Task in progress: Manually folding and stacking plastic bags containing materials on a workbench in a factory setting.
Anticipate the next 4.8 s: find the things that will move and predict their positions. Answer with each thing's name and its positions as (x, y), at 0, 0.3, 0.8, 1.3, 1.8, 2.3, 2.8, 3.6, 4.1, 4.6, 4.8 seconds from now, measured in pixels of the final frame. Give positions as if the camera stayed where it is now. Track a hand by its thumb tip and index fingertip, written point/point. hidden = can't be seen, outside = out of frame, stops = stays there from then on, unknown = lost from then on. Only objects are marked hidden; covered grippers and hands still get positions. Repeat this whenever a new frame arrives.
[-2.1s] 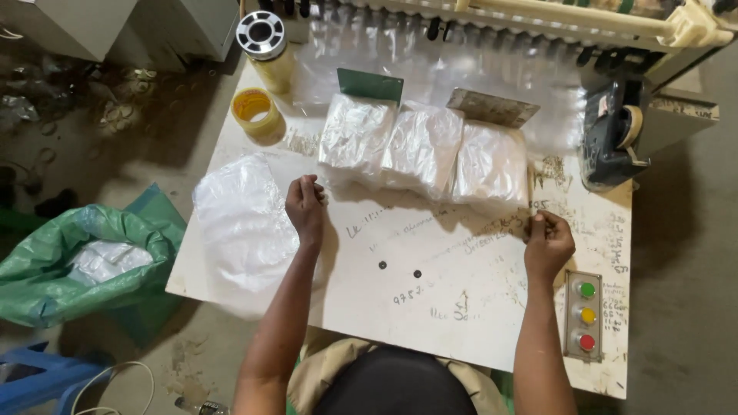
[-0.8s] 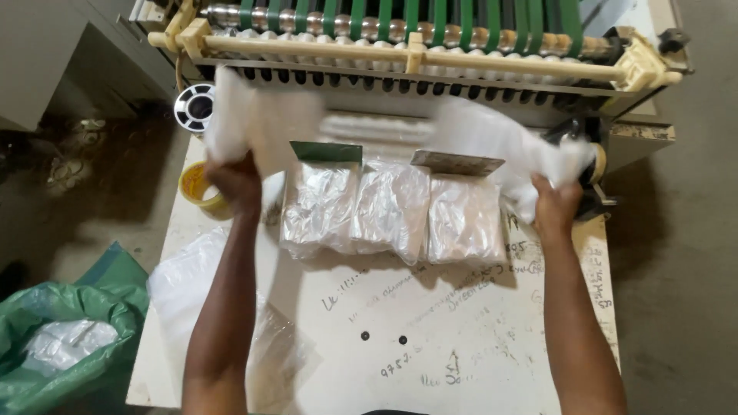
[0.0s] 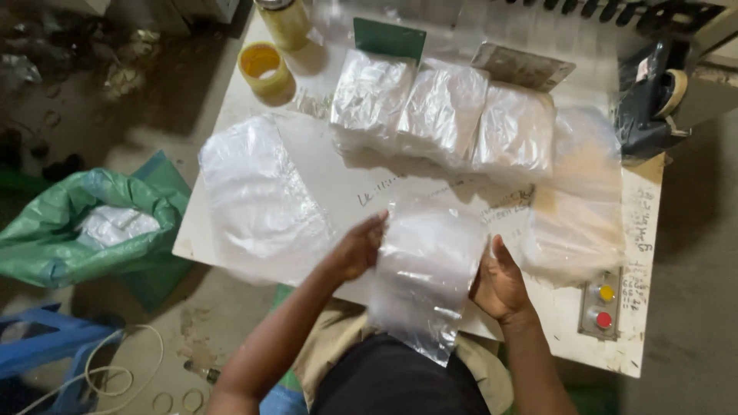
stack of clear plastic bags: (424, 274) (466, 193) (430, 226) (416, 237) (434, 246) (553, 255) (470, 268) (451, 245) (452, 211) (399, 225) (401, 222)
clear plastic wrapper bag: (263, 198) (263, 198) (263, 198) (263, 198) (266, 199) (425, 239) (423, 235) (430, 229) (453, 210) (413, 231) (412, 218)
left hand: (394, 207)/(391, 227) (444, 218)/(424, 208) (404, 230)/(400, 224) (407, 235)/(405, 231) (269, 227)/(254, 231) (406, 214)/(414, 220) (422, 248)/(406, 221) (408, 238)/(428, 214) (470, 292)/(467, 289) (400, 218)/(412, 199) (414, 222)/(411, 190)
right hand: (493, 231)/(447, 235) (467, 211)/(477, 191) (442, 286)/(476, 232) (426, 255)/(431, 236) (437, 254)/(436, 239) (555, 268)/(567, 261) (480, 288)/(464, 271) (448, 262)/(447, 243) (479, 223)/(456, 223) (415, 218)/(410, 196) (476, 210)/(467, 194)

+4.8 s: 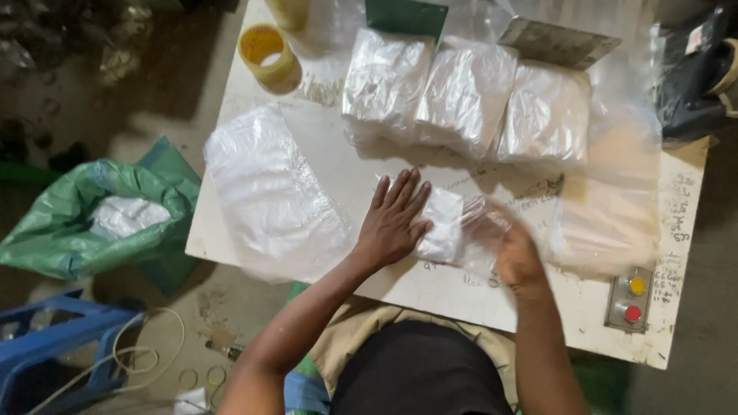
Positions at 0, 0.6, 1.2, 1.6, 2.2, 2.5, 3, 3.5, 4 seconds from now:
stack of clear plastic bags: (424, 224) (425, 215) (421, 217) (421, 217) (421, 217) (421, 217) (421, 217) (427, 228) (432, 238)
stack of clear plastic bags: (611, 190) (611, 190) (601, 196) (548, 281) (468, 373) (448, 354) (421, 230) (428, 226) (431, 226)
clear plastic wrapper bag: (441, 226) (445, 216) (464, 231) (464, 231) (464, 231) (464, 231) (464, 231) (464, 231) (443, 243)
left hand: (436, 221)/(432, 185) (412, 209)/(411, 178) (382, 226)/(376, 206) (519, 284)/(550, 259) (440, 316)/(411, 322) (411, 278)/(450, 324) (389, 233)/(382, 211) (411, 221)/(419, 188) (407, 209)/(393, 174)
right hand: (506, 210)/(494, 192) (428, 232)/(448, 185) (628, 167)/(631, 165) (559, 368)/(575, 328) (477, 364)/(428, 341) (510, 411)/(440, 325) (429, 253)/(432, 234) (367, 231)/(378, 190) (442, 219)/(447, 204)

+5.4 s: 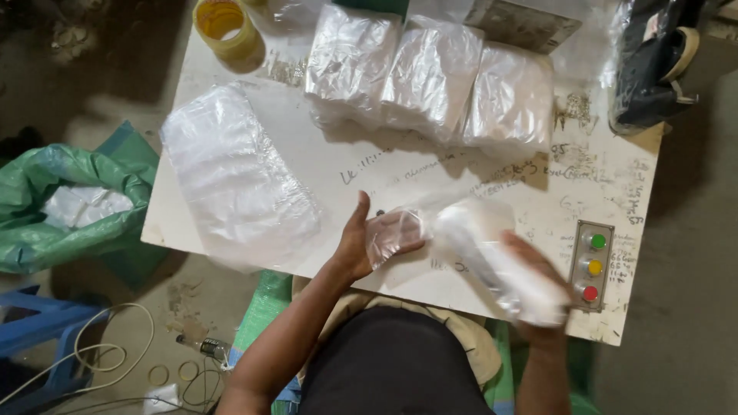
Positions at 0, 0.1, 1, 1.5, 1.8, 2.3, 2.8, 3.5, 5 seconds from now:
stack of clear plastic bags: (496, 259) (455, 262) (433, 248) (445, 224) (402, 208) (394, 200) (395, 224) (412, 266) (377, 204)
stack of clear plastic bags: (498, 256) (456, 261) (443, 227) (454, 211) (404, 204) (393, 200) (395, 223) (412, 265) (374, 205)
clear plastic wrapper bag: (498, 263) (455, 267) hidden hidden hidden hidden hidden hidden hidden
clear plastic wrapper bag: (401, 231) (408, 218) (408, 230) (416, 191) (390, 201) (403, 209) (427, 224) (413, 244) (374, 205)
left hand: (374, 199)/(411, 217) (396, 228)/(398, 223) (388, 231)/(381, 232) (402, 229)/(410, 221) (448, 234)/(446, 230) (468, 299)/(474, 294) (393, 240)/(412, 213) (400, 238)/(399, 228) (389, 223)/(384, 217)
right hand: (510, 293)/(516, 246) (471, 281)/(465, 252) (439, 233)/(445, 215) (434, 226)/(440, 215) (438, 226)/(441, 217) (428, 192)/(447, 200) (412, 217)/(412, 186) (424, 248)/(413, 234) (701, 78)/(704, 81)

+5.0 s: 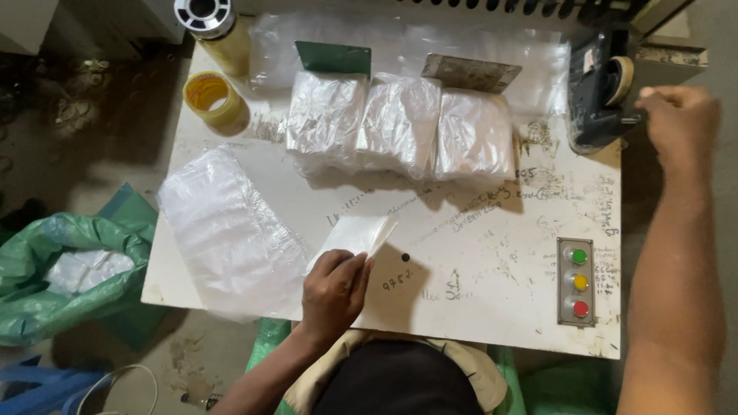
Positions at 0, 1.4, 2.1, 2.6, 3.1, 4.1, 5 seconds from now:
stack of clear plastic bags: (355, 244) (328, 130) hidden hidden hidden hidden hidden
stack of clear plastic bags: (355, 244) (330, 129) (325, 108) stops
clear plastic wrapper bag: (355, 244) (330, 129) (325, 108) stops
stack of clear plastic bags: (323, 35) (323, 35) (323, 35) (323, 35) (323, 35) (323, 35) (277, 15)
stack of clear plastic bags: (490, 48) (490, 48) (490, 48) (490, 48) (490, 48) (490, 48) (507, 58)
left hand: (369, 260)/(364, 255) (307, 141)/(286, 117) (291, 107)/(286, 89) (242, 122)/(270, 129) (247, 125)/(274, 132) (221, 58)/(258, 91) (277, 30)/(254, 38)
right hand: (636, 97)/(640, 100) (375, 240)/(382, 212) (515, 196)/(503, 207) (543, 160)/(537, 167) (540, 162)/(535, 167) (567, 102)/(567, 109) (526, 82)/(543, 75)

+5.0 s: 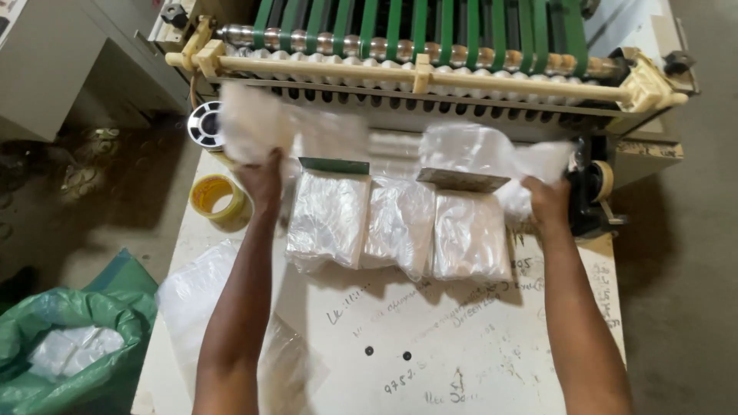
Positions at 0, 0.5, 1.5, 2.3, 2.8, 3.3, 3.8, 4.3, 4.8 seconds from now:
stack of clear plastic bags: (283, 129) (278, 322) (414, 371) (389, 372) (414, 383) (549, 396) (473, 385) (430, 389) (407, 332)
stack of clear plastic bags: (496, 156) (536, 278) (537, 302) stops
clear plastic wrapper bag: (225, 320) (225, 320) (225, 320) (225, 320) (227, 340) (413, 372) (396, 351) (412, 370) (399, 343)
left hand: (282, 143)/(260, 146) (273, 354)/(269, 321) (385, 389)/(390, 382) (381, 370)/(377, 356) (233, 380)/(226, 389) (383, 342)/(423, 351) (380, 343)/(380, 341) (393, 359)/(404, 343) outside
right hand: (515, 178)/(531, 170) (494, 377)/(502, 308) (439, 393)/(442, 389) (397, 403)/(406, 365) (422, 392)/(418, 372) outside/(568, 390) (479, 405)/(475, 369) (432, 410)/(431, 381) (440, 346)/(425, 341)

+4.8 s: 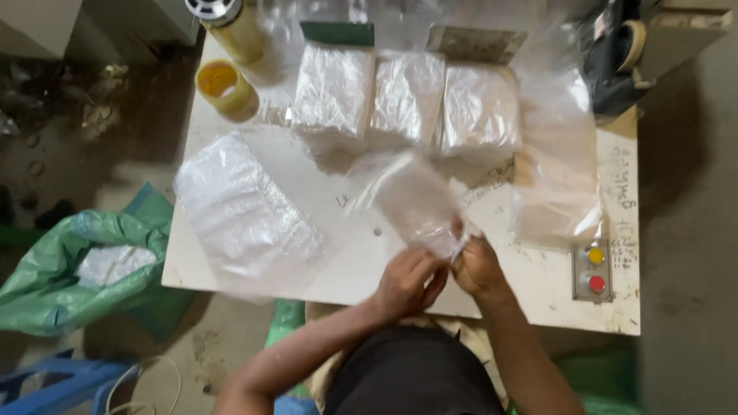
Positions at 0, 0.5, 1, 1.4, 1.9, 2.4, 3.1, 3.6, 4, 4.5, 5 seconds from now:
stack of clear plastic bags: (417, 205) (377, 217) (378, 219) (380, 217) (376, 216) (376, 216) (376, 216) (376, 216) (378, 222) (382, 230) (383, 254)
stack of clear plastic bags: (557, 161) (557, 161) (557, 161) (557, 161) (540, 174) (510, 301) (422, 342) (383, 253) (375, 226) (375, 217) (382, 233)
clear plastic wrapper bag: (409, 202) (381, 221) (384, 210) (397, 211) (400, 216) (400, 216) (400, 216) (400, 216) (400, 216) (388, 232) (373, 257)
left hand: (449, 268)/(447, 266) (393, 225)/(398, 205) (372, 211)/(370, 187) (372, 213)/(363, 187) (347, 223)/(339, 205) (474, 292)/(473, 288) (396, 289)/(425, 311) (370, 250)/(363, 238) (374, 226)/(375, 189) (366, 210)/(344, 182) (340, 227)/(317, 198)
right hand: (451, 217)/(436, 215) (398, 192)/(367, 192) (404, 204)/(391, 186) (423, 219)/(425, 186) (563, 134)/(564, 131) (546, 342)/(532, 326) (456, 347)/(410, 312) (396, 268)/(396, 245) (329, 245)/(323, 215) (407, 215)/(409, 210) (394, 255)/(393, 223)

